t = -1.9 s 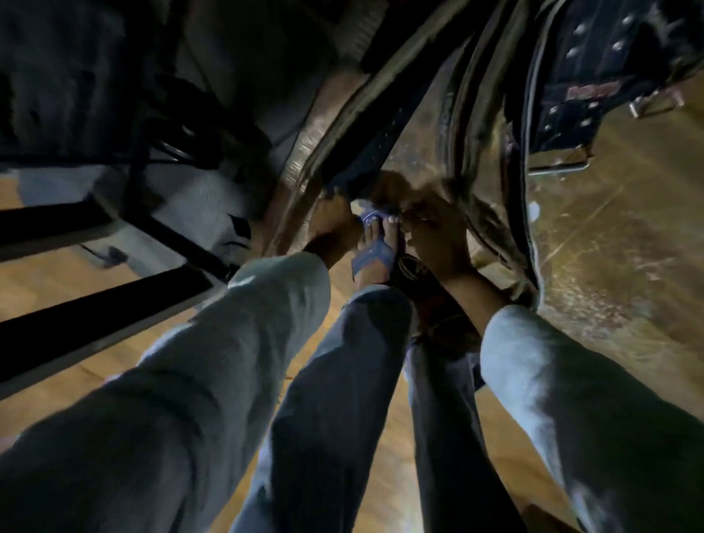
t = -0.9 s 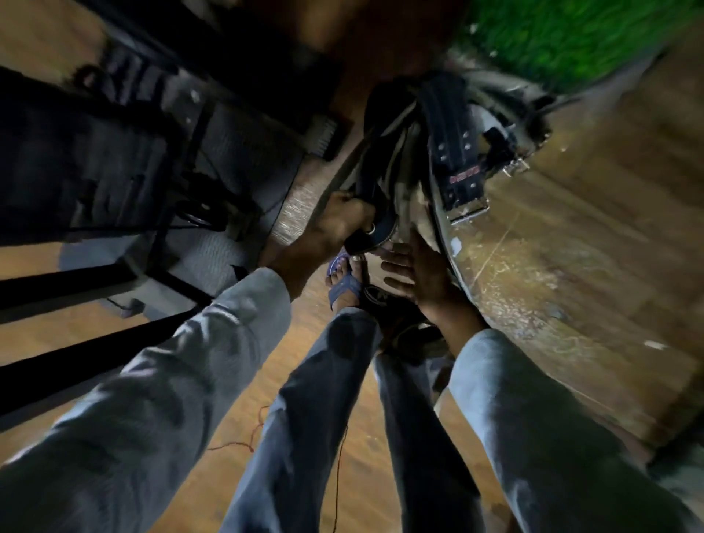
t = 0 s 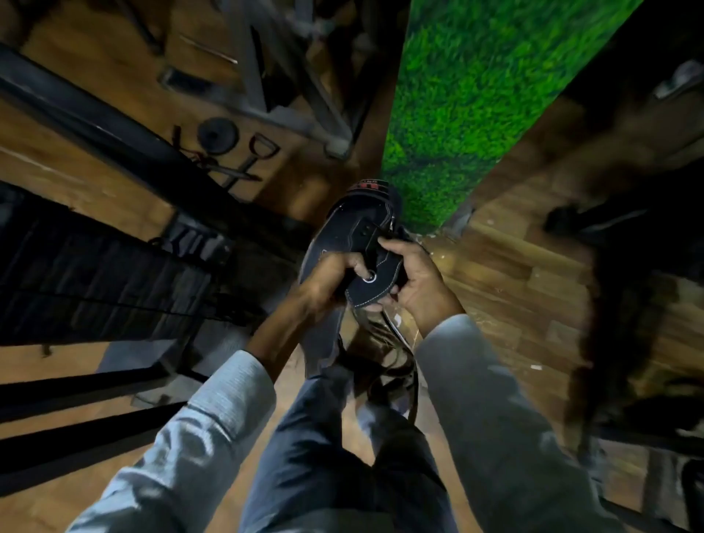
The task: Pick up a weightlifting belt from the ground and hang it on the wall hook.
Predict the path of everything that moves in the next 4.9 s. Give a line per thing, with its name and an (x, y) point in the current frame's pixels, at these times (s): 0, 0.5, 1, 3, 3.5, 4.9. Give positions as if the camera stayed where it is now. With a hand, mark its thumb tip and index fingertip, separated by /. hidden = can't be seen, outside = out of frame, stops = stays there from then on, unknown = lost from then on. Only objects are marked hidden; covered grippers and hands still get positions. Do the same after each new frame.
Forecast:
black leather weightlifting belt with USI logo: (347, 242) (328, 247) (375, 266) outside (444, 139) (467, 284)
left hand: (364, 274)/(383, 277) (338, 268)/(335, 277) (362, 246)/(352, 261) outside outside/(404, 65) outside
right hand: (377, 246)/(368, 257) (373, 250)/(365, 249) (461, 233)/(446, 228) outside (578, 159)/(591, 148) (502, 200)/(496, 174)

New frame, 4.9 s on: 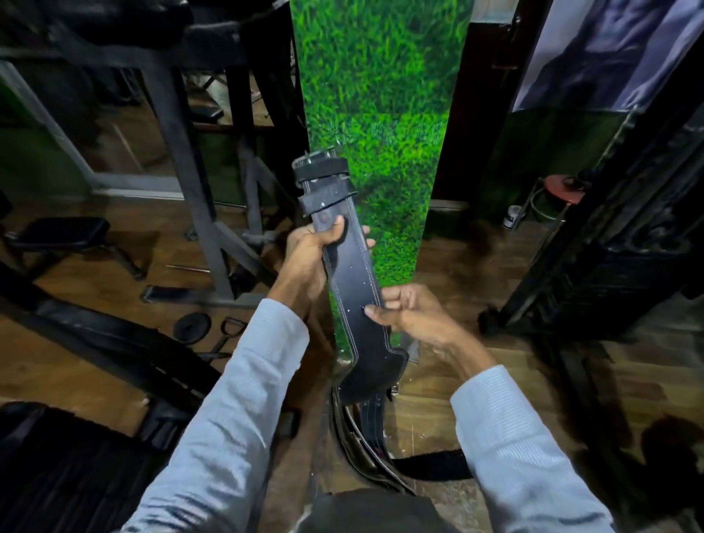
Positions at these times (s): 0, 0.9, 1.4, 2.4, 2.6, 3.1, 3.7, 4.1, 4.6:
black leather weightlifting belt with USI logo: (368, 357) (348, 352) (351, 348) (351, 332) (347, 318) (335, 300) (314, 308) (325, 236) (346, 179)
left hand: (345, 225)/(359, 229) (353, 211)/(365, 207) (364, 209)/(376, 205) (356, 196)/(365, 190) (288, 128)/(277, 100) outside/(307, 3) outside outside outside
right hand: (367, 313)/(365, 304) (340, 99)/(342, 108) (371, 93)/(351, 76) (355, 51)/(351, 59) (343, 36)/(337, 39) (318, 64)/(331, 46) (309, 194)/(309, 181) (308, 130)/(309, 118) (331, 30)/(323, 6)

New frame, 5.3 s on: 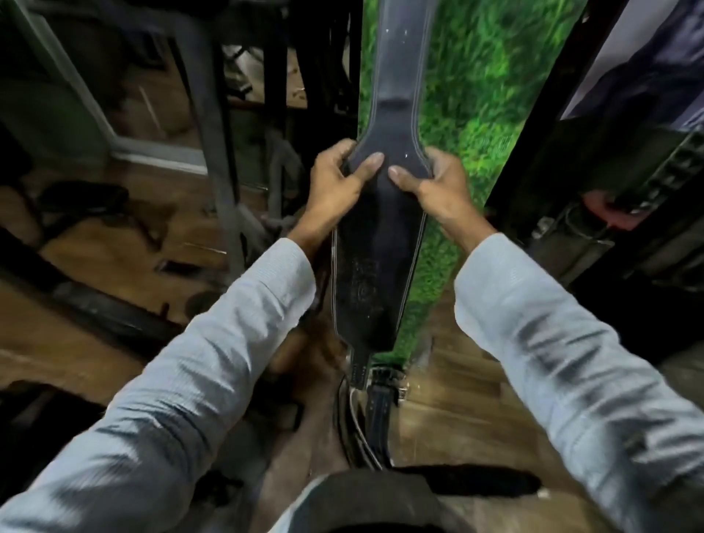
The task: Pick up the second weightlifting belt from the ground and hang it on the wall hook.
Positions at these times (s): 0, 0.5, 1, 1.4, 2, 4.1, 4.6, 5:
black leather weightlifting belt with USI logo: (380, 231) (375, 246) (356, 338) (420, 31) stops
black Iron Blast weightlifting belt: (345, 429) (345, 429) (345, 429) (345, 429) (345, 429) hidden hidden (353, 453)
left hand: (381, 156)/(372, 169) (365, 304)/(359, 297) (363, 406)/(352, 415) (365, 469)/(367, 468) (366, 500)/(365, 502) unknown
right hand: (390, 171)/(397, 158) (378, 308)/(382, 300) (373, 410)/(374, 406) (390, 488)/(389, 488) (390, 516)/(402, 507) unknown

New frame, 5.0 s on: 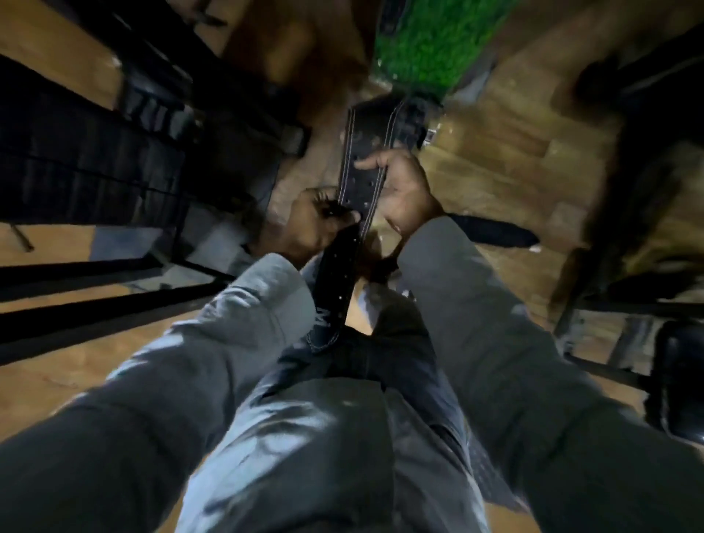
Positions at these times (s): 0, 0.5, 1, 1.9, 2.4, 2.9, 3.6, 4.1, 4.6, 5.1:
black Iron Blast weightlifting belt: (368, 137) outside hidden hidden hidden hidden hidden hidden hidden hidden
right hand: (347, 166)/(332, 155) (364, 147)/(341, 71) unknown

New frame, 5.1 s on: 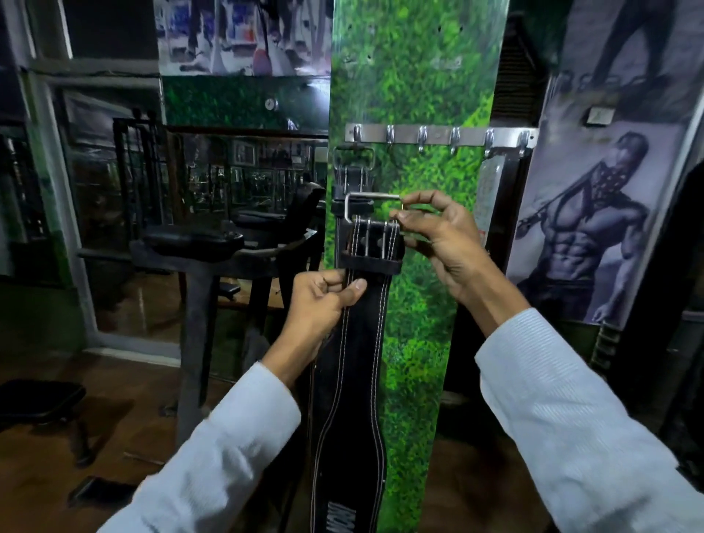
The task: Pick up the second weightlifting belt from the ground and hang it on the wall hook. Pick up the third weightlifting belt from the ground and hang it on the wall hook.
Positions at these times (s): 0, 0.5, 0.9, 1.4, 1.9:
black Iron Blast weightlifting belt: (350, 467) (357, 371) (365, 381) (379, 390) (369, 413)
left hand: (363, 286)/(367, 282) (384, 192)/(379, 201) (385, 225)/(380, 233) (387, 233)/(381, 245) (374, 343)/(378, 337)
right hand: (397, 220)/(401, 206) (395, 164)/(402, 137) (394, 197)/(404, 168) (385, 208)/(409, 172) (385, 330)/(387, 318)

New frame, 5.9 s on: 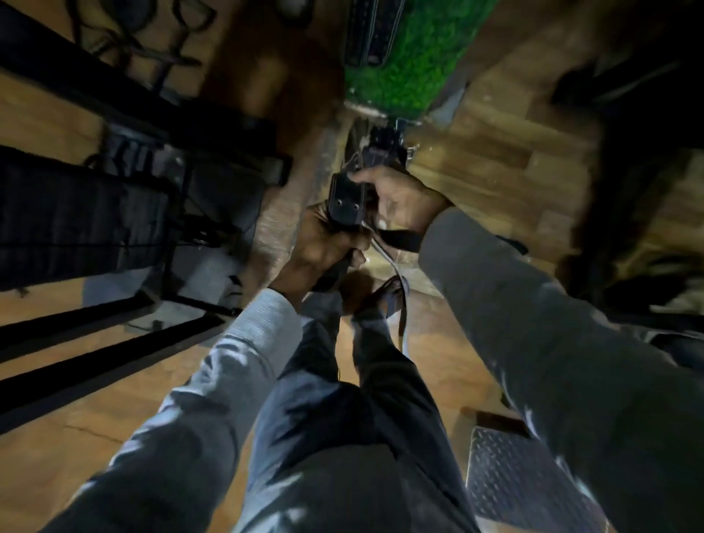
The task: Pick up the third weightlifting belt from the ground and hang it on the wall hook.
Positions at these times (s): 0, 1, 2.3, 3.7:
left hand: (364, 246)/(360, 225) (582, 202)/outside unknown

